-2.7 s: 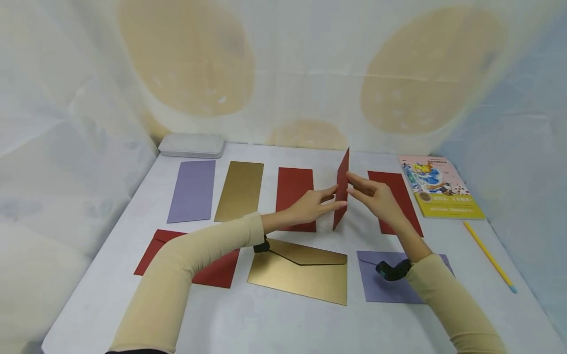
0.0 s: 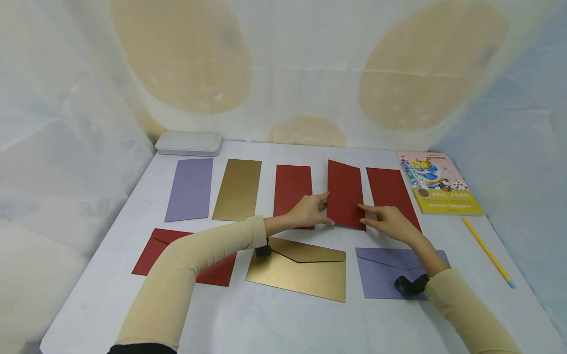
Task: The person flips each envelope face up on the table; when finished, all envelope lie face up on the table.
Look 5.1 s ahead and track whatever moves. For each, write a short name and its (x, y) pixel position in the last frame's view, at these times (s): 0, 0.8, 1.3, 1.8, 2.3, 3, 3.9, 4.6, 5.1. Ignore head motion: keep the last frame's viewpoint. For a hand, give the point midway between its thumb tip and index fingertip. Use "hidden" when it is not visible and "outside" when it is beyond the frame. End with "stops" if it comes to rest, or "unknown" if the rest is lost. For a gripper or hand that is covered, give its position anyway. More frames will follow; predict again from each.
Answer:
red envelope: (293, 193) (293, 193) (293, 193) (293, 193) (293, 193) (293, 196) (297, 189) (285, 189) (277, 191)
left hand: (333, 207) (338, 218) (327, 217) (305, 215) (292, 213) (288, 208) (297, 212) (290, 199) (276, 203)
right hand: (361, 214) (360, 218) (354, 214) (334, 206) (316, 204) (307, 200) (312, 184) (291, 188) (289, 211)

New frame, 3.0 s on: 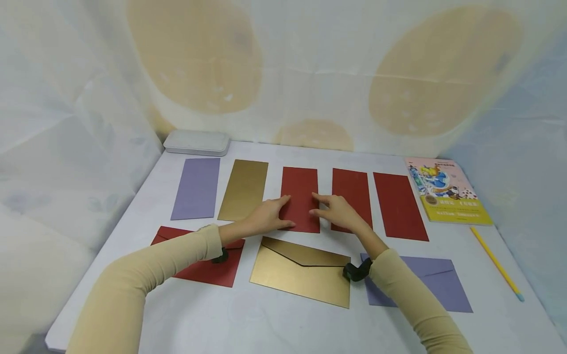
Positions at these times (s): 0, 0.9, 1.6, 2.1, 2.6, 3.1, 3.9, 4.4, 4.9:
red envelope: (299, 199) (304, 192) (292, 192) (284, 193) (287, 195) (297, 195) (301, 195) stops
left hand: (294, 210) (303, 215) (296, 202) (282, 205) (279, 208) (284, 210) (288, 209) (291, 219) (287, 218)
right hand: (313, 203) (319, 188) (298, 191) (295, 214) (297, 219) (309, 219) (314, 215) stops

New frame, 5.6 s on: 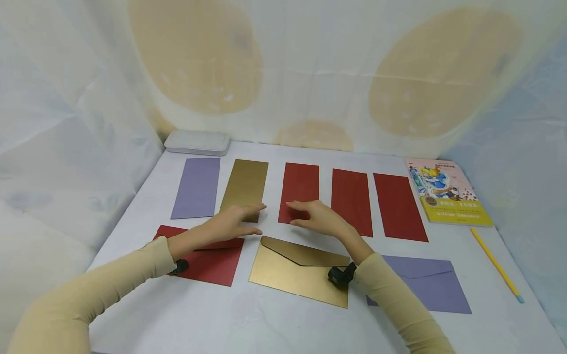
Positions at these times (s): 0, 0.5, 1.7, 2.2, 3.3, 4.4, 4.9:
gold envelope: (245, 190) (245, 190) (245, 190) (245, 190) (247, 187) (256, 184) (249, 184)
left hand: (266, 219) (246, 210) (238, 206) (237, 206) (242, 206) (254, 198) (244, 197)
right hand: (290, 214) (271, 209) (255, 207) (259, 206) (261, 198) (256, 186) (255, 196)

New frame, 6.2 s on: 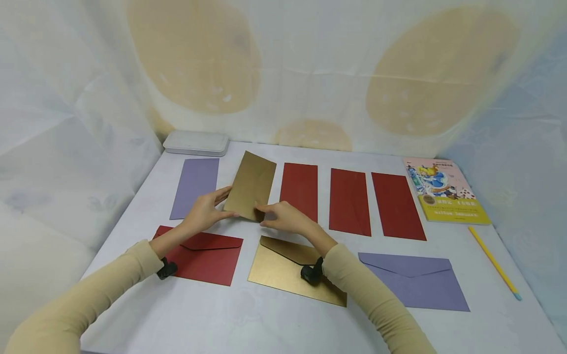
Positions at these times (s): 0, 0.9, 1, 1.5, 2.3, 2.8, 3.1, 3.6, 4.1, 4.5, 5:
purple envelope: (195, 187) (195, 187) (195, 187) (195, 187) (195, 187) (196, 186) (196, 186) (196, 187) (197, 186) (206, 182) (213, 175)
left hand: (237, 201) (240, 205) (240, 205) (235, 214) (192, 203) (187, 199) (191, 204) (190, 205) (192, 206) (204, 204) (212, 197)
right hand: (260, 216) (264, 213) (264, 213) (260, 209) (220, 204) (208, 201) (208, 199) (209, 199) (212, 197) (214, 193) (210, 183)

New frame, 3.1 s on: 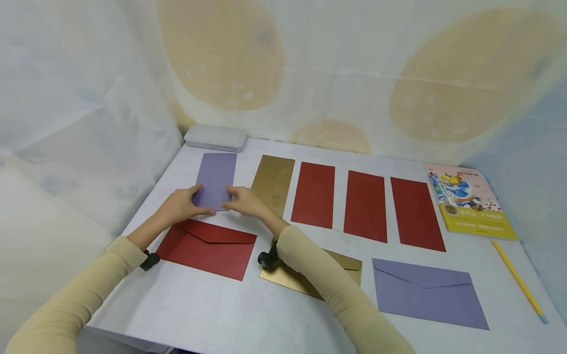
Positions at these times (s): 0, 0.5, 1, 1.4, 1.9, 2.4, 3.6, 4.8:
purple envelope: (214, 181) (214, 181) (215, 181) (225, 177) (231, 171) (219, 172) (223, 182) (227, 184)
left hand: (208, 198) (208, 199) (209, 200) (220, 199) (229, 193) (214, 181) (206, 192) (222, 201)
right hand: (225, 195) (226, 195) (229, 193) (231, 189) (228, 179) (222, 181) (233, 205) (238, 208)

